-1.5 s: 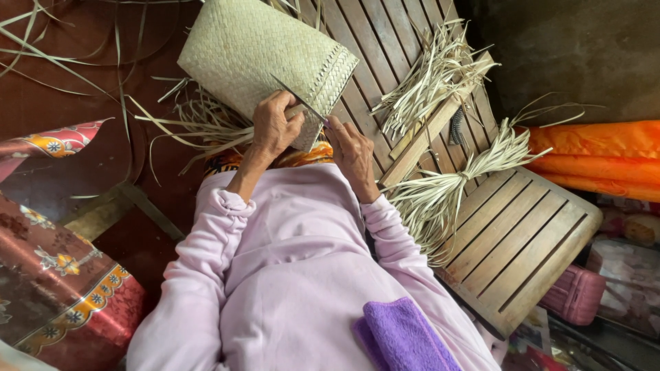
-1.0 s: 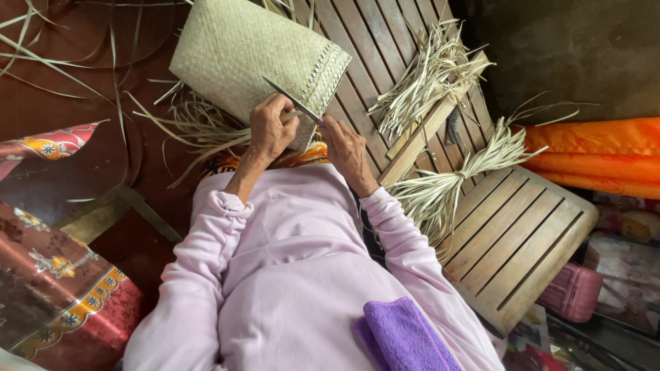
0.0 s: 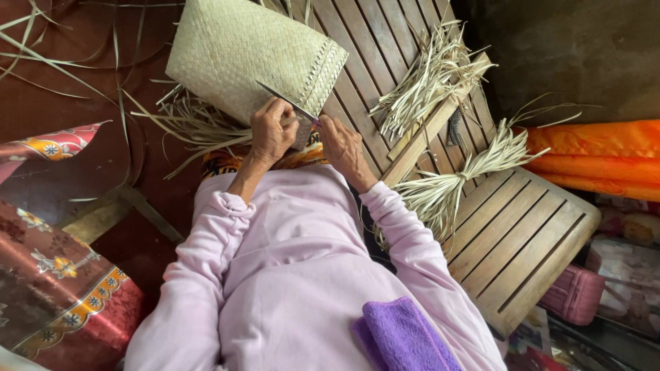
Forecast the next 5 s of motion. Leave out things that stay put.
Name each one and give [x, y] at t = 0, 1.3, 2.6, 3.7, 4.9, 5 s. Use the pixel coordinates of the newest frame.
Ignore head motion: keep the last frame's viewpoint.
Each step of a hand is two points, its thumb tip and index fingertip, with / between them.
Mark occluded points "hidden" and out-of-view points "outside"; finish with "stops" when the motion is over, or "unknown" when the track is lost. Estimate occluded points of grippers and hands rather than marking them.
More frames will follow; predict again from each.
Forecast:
woven straw basket: [256, 62] [251, 59] [258, 61] [257, 61] [243, 47] [245, 44]
purple-handled knife: [299, 108] [319, 97] [325, 99] [308, 112] [308, 92] [309, 90]
left hand: [292, 113]/[289, 116] [282, 97]/[282, 98] [299, 116]/[290, 115] [295, 116]/[291, 113] [272, 97]/[271, 97] [273, 98]/[272, 99]
right hand: [316, 129]/[318, 122] [309, 121]/[315, 131] [313, 122]/[320, 134] [327, 133]/[324, 126] [305, 116]/[309, 123] [303, 115]/[308, 124]

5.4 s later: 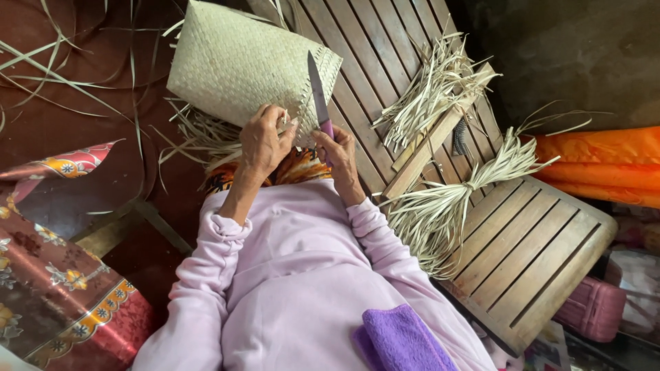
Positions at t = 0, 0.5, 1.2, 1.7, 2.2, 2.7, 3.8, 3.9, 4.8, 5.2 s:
woven straw basket: [254, 69] [264, 76] [272, 80] [274, 81] [272, 83] [270, 81] [272, 83] stops
purple-handled knife: [321, 105] [335, 111] [333, 118] [325, 131] [322, 132] [314, 128] [314, 141] [309, 144] [256, 186] [258, 183]
left hand: [296, 124]/[284, 119] [304, 139]/[296, 128] [312, 132]/[308, 132] [314, 137]/[312, 131] [312, 138]/[314, 135] [313, 138]/[313, 139] [305, 136]/[304, 128] [310, 130]/[307, 124] [309, 134]/[304, 128] [305, 131]/[301, 126]
right hand: [311, 130]/[317, 141] [322, 136]/[327, 148] [329, 144]/[331, 153] [340, 155]/[340, 146] [339, 151]/[338, 143] [334, 149]/[333, 141] [315, 161]/[323, 160] [314, 163]/[323, 166] [275, 188]/[281, 178] [269, 188]/[274, 177]

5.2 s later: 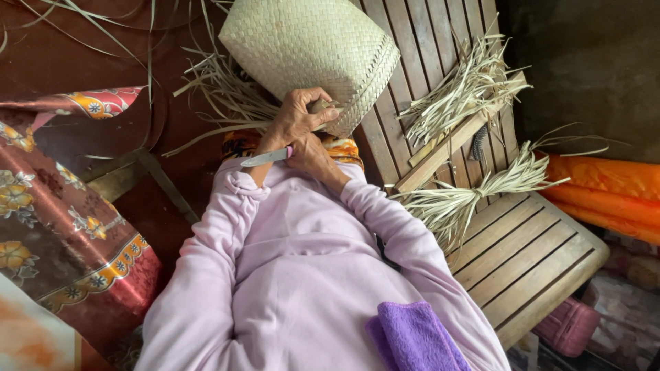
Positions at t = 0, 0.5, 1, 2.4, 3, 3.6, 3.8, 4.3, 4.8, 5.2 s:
woven straw basket: [309, 58] [306, 52] [297, 42] stops
purple-handled knife: [274, 156] [330, 150] [596, 117] [424, 137] [617, 72] [459, 123] [441, 133] [394, 119] [322, 102] [318, 100]
thin straw offcut: hidden hidden [568, 93] hidden [581, 59] hidden hidden hidden hidden hidden
left hand: [336, 111]/[332, 105] [334, 103]/[332, 101] [323, 99]/[325, 97] [325, 102]/[323, 101] [325, 101]/[320, 103] [327, 103]/[324, 104] [325, 100]/[325, 99] [333, 103]/[324, 99] [334, 112]/[327, 107] [327, 120]/[328, 110]
right hand: [285, 163]/[291, 153] [343, 168]/[344, 161] [555, 134]/[552, 140] [416, 150]/[417, 155] [601, 90]/[591, 100] [448, 141]/[448, 146] [433, 146]/[435, 143] [374, 124]/[381, 111] [321, 118]/[333, 97] [323, 118]/[328, 104]

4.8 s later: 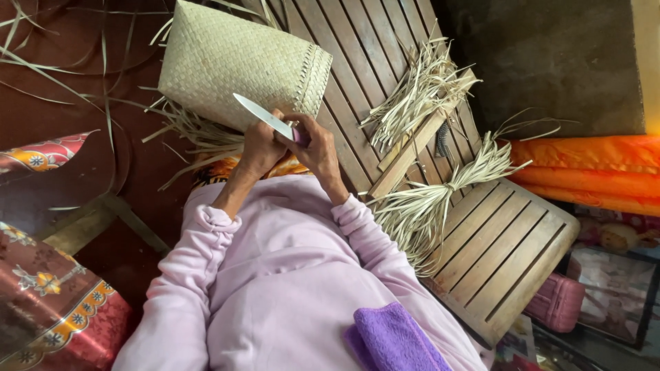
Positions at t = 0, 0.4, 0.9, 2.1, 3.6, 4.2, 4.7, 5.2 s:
woven straw basket: [244, 70] [245, 70] [245, 70] [245, 70] [251, 70] [257, 67] [253, 65] [270, 68]
purple-handled knife: [276, 124] [272, 121] [286, 116] [490, 90] [412, 134] [373, 125] [341, 111] [350, 105]
small bunch of long straw strips: [211, 142] [213, 143] [212, 143] [355, 122] [428, 97] hidden hidden hidden
left hand: [293, 131]/[284, 127] [288, 140]/[287, 130] [288, 141]/[285, 128] [293, 136]/[287, 128] [295, 134]/[284, 118] [296, 131]/[290, 119] [295, 126]/[287, 117] [288, 112]/[265, 110]
right hand: [279, 139]/[286, 117] [280, 138]/[282, 124] [285, 134]/[286, 131] [453, 105]/[450, 120] [402, 141]/[424, 137] [351, 140]/[350, 135] [320, 129]/[320, 123] [320, 118]/[327, 116]

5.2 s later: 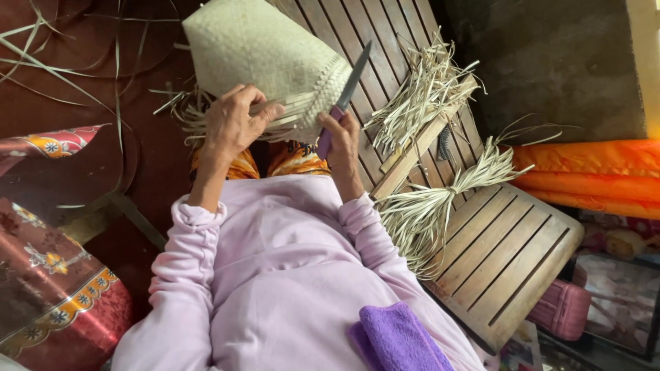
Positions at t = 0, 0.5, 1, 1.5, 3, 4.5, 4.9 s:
woven straw basket: [266, 64] [280, 61] [262, 72] [256, 84] [255, 86] stops
purple-handled knife: [343, 101] [360, 106] [345, 115] [335, 125] [313, 129] [300, 126] [294, 123]
left hand: [282, 107]/[261, 105] [297, 141]/[282, 110] [275, 148]/[259, 134] [308, 141]/[290, 128] [298, 128]/[297, 127] [293, 130]/[291, 131] [292, 129]/[291, 130]
right hand: [314, 114]/[321, 112] [342, 109]/[349, 112] [321, 121]/[335, 123] [311, 139]/[318, 140] [325, 156]/[325, 139] [322, 153]/[316, 138] [316, 148]/[310, 133]

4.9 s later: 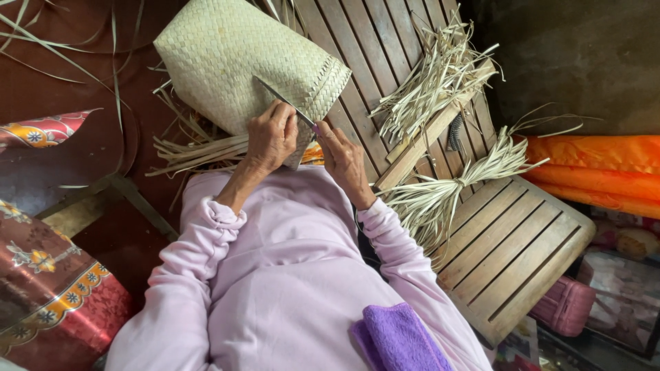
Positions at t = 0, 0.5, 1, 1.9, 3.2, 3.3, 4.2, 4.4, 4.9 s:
left hand: [294, 116]/[293, 118] [281, 102]/[280, 108] [289, 118]/[285, 116] [287, 120]/[284, 121] [287, 120]/[286, 123] [287, 120]/[286, 122] [285, 120]/[277, 117] stops

